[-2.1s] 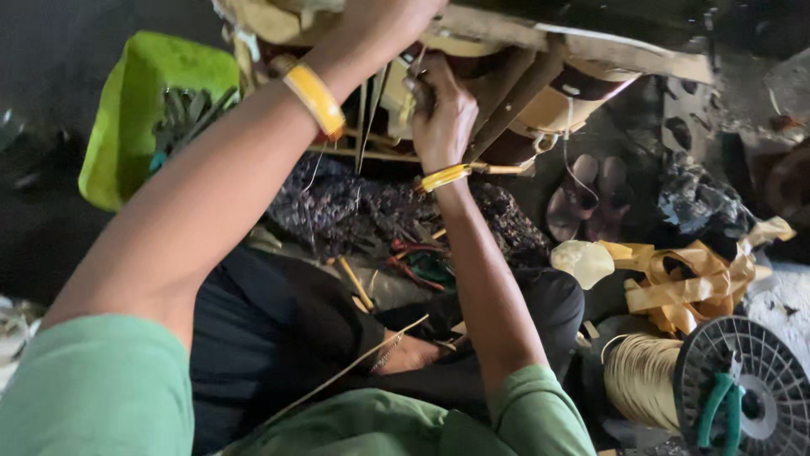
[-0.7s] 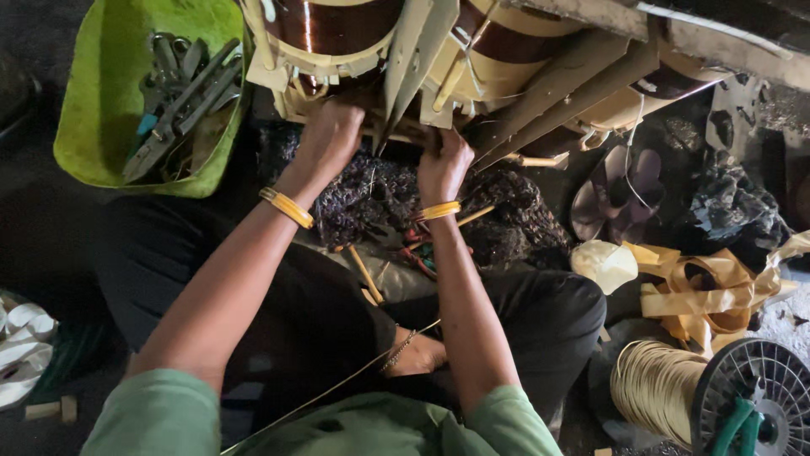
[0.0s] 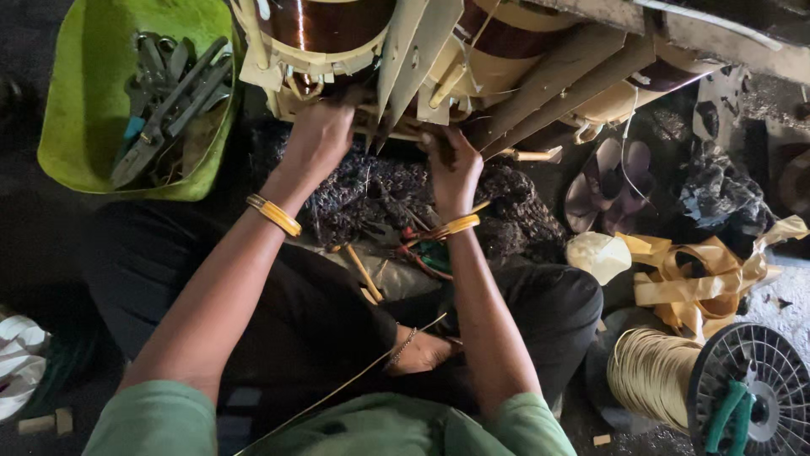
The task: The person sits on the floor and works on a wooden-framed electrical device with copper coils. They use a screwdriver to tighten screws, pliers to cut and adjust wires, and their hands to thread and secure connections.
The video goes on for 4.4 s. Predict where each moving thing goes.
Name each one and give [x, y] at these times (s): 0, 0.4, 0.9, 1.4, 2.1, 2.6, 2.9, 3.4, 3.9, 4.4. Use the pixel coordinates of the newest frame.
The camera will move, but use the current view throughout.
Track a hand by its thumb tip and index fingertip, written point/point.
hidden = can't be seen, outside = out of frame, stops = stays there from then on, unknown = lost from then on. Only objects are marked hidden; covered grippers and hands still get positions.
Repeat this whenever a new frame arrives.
left hand: [344, 123]/[345, 124] [357, 123]/[352, 122] [354, 127]/[350, 135] [360, 123]/[364, 117] [360, 131]/[361, 133] [360, 137]/[354, 147] [363, 130]/[353, 138] [362, 121]/[351, 129] [362, 118]/[348, 131] [359, 117]/[353, 112]
right hand: [426, 136]/[430, 125] [424, 126]/[423, 132] [404, 130]/[413, 124] [399, 131]/[407, 125] [403, 131]/[414, 125] [408, 135]/[420, 132] [409, 130]/[416, 128] [446, 67]/[468, 47] [462, 60]/[472, 47] [461, 55]/[474, 43]

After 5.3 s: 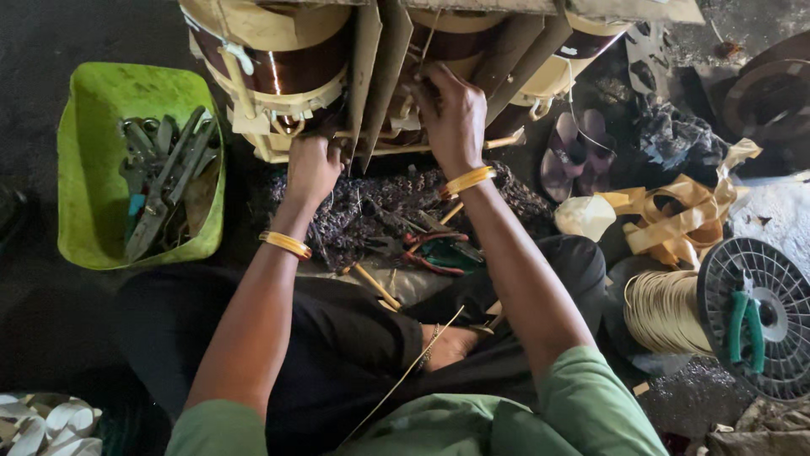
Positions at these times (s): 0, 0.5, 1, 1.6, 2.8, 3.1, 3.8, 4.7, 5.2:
red-handled pliers: [424, 244] [424, 244] [445, 242] [442, 233] [416, 240] [407, 212] [401, 237] [408, 260] [414, 266]
thin silver coil lead wire: hidden [344, 185] hidden hidden hidden hidden hidden [368, 185] [377, 166]
brown pressboard separator sheet: [363, 70] [363, 70] [363, 70] [366, 63] [370, 88] [367, 86] [371, 74] [345, 83] [345, 83]
left hand: [339, 144]/[331, 150] [341, 154]/[335, 149] [411, 74]/[354, 81] [383, 57]/[365, 90] [397, 84]/[381, 113] [398, 84]/[381, 121] [400, 75]/[378, 116] [409, 98]/[402, 64] [364, 150]/[358, 151]
right hand: [412, 81]/[421, 66] [435, 245]/[430, 224] [433, 253]/[434, 228] [454, 240]/[452, 226] [408, 202]/[404, 198] [404, 201]/[403, 205] [413, 220]/[408, 215] [439, 268]/[435, 250] [439, 258]/[431, 240]

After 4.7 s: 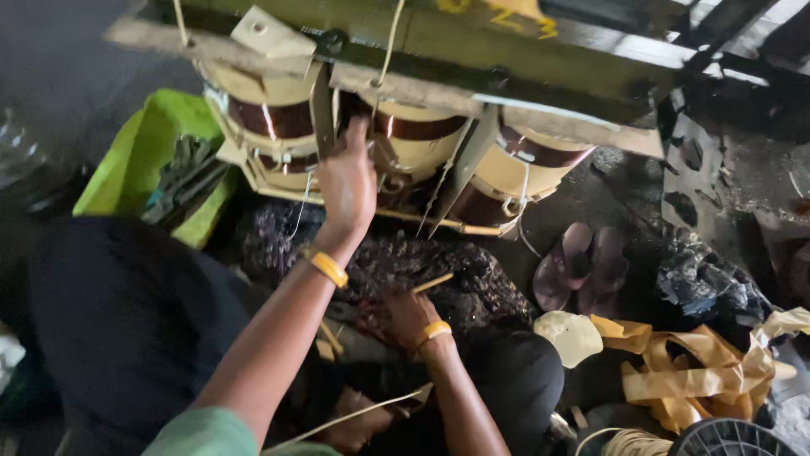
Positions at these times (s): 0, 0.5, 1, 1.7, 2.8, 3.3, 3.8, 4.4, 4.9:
green-handled wire cutters: outside outside outside outside outside outside outside outside [676, 422]
red-handled pliers: [380, 308] [388, 317] [388, 317] [388, 317] [388, 317] [388, 317] [384, 324] [349, 306] [349, 306]
thin silver coil lead wire: [302, 209] [315, 195] hidden hidden [306, 197] [315, 203] [308, 205] hidden hidden
left hand: [362, 146]/[358, 117] [309, 179]/[304, 179] [304, 195]/[303, 187] [298, 180]/[301, 187] [298, 236]/[307, 236] [308, 243]/[321, 239] [303, 245]/[305, 253] unknown
right hand: [374, 315]/[380, 297] [382, 307]/[381, 287] [349, 210]/[355, 202] [347, 189]/[348, 189] [350, 328]/[354, 325] [420, 299]/[417, 284] [408, 325]/[409, 324] [558, 437]/[569, 431] [653, 433]/[691, 432]

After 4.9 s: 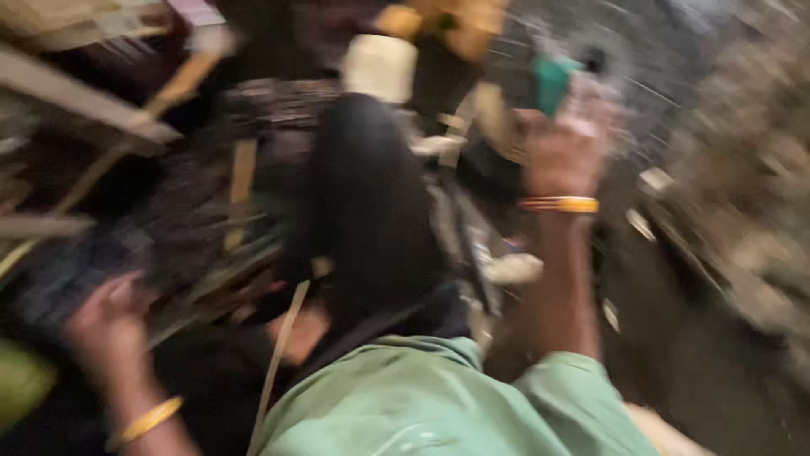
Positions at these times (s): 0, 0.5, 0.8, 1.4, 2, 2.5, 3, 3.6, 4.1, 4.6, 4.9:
green-handled wire cutters: [553, 79] [345, 106] [105, 309] [202, 250] [195, 195] [166, 175] [176, 189] [174, 257] [175, 269] stops
white insulating sleeve: hidden hidden hidden hidden hidden hidden outside outside [30, 363] [36, 369] [21, 379]
left hand: [118, 282]/[136, 281] [62, 314]/[92, 309] [28, 357]/[56, 353] outside outside outside outside [6, 349]/outside [69, 336]/[57, 303] [70, 343]/[63, 305] [74, 349]/[64, 305]
right hand: [543, 109]/[570, 75] [293, 129]/[282, 98] [126, 322]/[125, 307] [186, 275]/[191, 267] [195, 227]/[201, 222] [171, 206]/[175, 200] [181, 214]/[185, 204] [162, 288]/[147, 268] [163, 308]/[140, 293] [152, 313]/[132, 285] [142, 332]/[115, 299]

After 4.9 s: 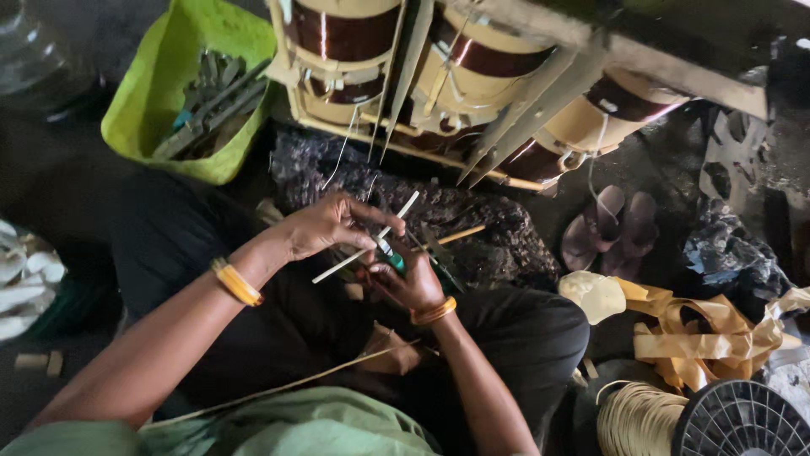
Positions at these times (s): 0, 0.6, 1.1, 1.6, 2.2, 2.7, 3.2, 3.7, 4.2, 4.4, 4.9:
green-handled wire cutters: [391, 256] [417, 246] [442, 275] stops
white insulating sleeve: [368, 238] [353, 226] [343, 218] [334, 213] [316, 221] [308, 214] [317, 216] [342, 170] [333, 164] [330, 161] [333, 157]
thin silver coil lead wire: [343, 148] [343, 148] [343, 148] [324, 161] [336, 172] [336, 179] [334, 177] [352, 143] [341, 134] stops
left hand: [375, 247]/[400, 227] [584, 26]/[597, 17] [337, 244]/[333, 238] [320, 143]/[320, 144] [347, 146]/[352, 150] [347, 142]/[351, 150] [344, 142]/[349, 143] [351, 147]/[350, 143] [345, 139]/[335, 127] [347, 142]/[338, 136] [347, 138]/[339, 126]
right hand: [370, 269]/[378, 238] [412, 259]/[424, 236] [362, 238]/[357, 225] [346, 213]/[347, 214] [329, 217]/[334, 210] [321, 213]/[322, 210] [328, 210]/[329, 206] [352, 162]/[349, 161] [342, 163]/[344, 163] [338, 163]/[344, 159] [340, 176]/[337, 175]

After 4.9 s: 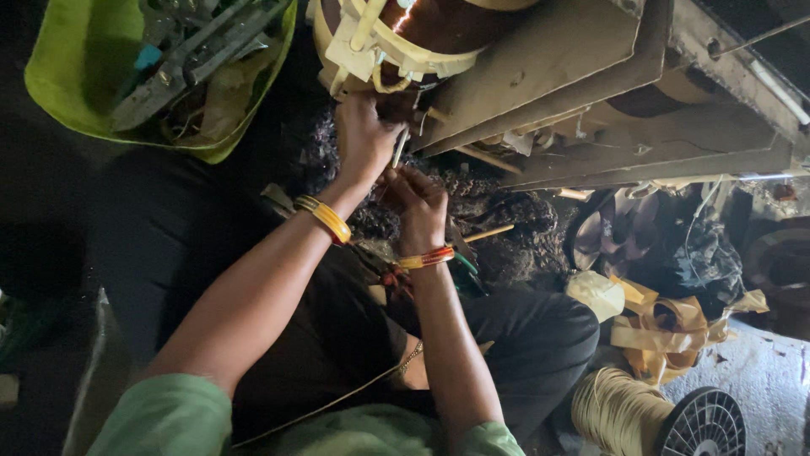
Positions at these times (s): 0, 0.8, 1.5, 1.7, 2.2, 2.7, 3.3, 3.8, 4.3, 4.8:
white insulating sleeve: [399, 148] [404, 135] [413, 115] [415, 110] [413, 107] [411, 114] [409, 119] hidden hidden hidden
thin silver coil lead wire: [409, 113] [410, 114] [422, 146] [426, 147] [418, 136] [415, 134] [418, 134] [410, 138] hidden hidden
left hand: [409, 116]/[400, 95] [410, 128]/[397, 120] [402, 134]/[408, 126] [403, 136]/[409, 123] [395, 125]/[404, 117] [399, 125]/[410, 122] [402, 138]/[399, 121] [410, 121]/[412, 115] [419, 135]/[412, 114] [411, 137]/[408, 118]
right hand: [398, 169]/[391, 164] [400, 169]/[397, 176] [433, 162]/[432, 165] [438, 158]/[438, 157] [428, 155]/[430, 148] [426, 147]/[427, 133] [428, 138]/[427, 128] [449, 158]/[445, 155] [494, 163]/[493, 152] [492, 164]/[490, 156]

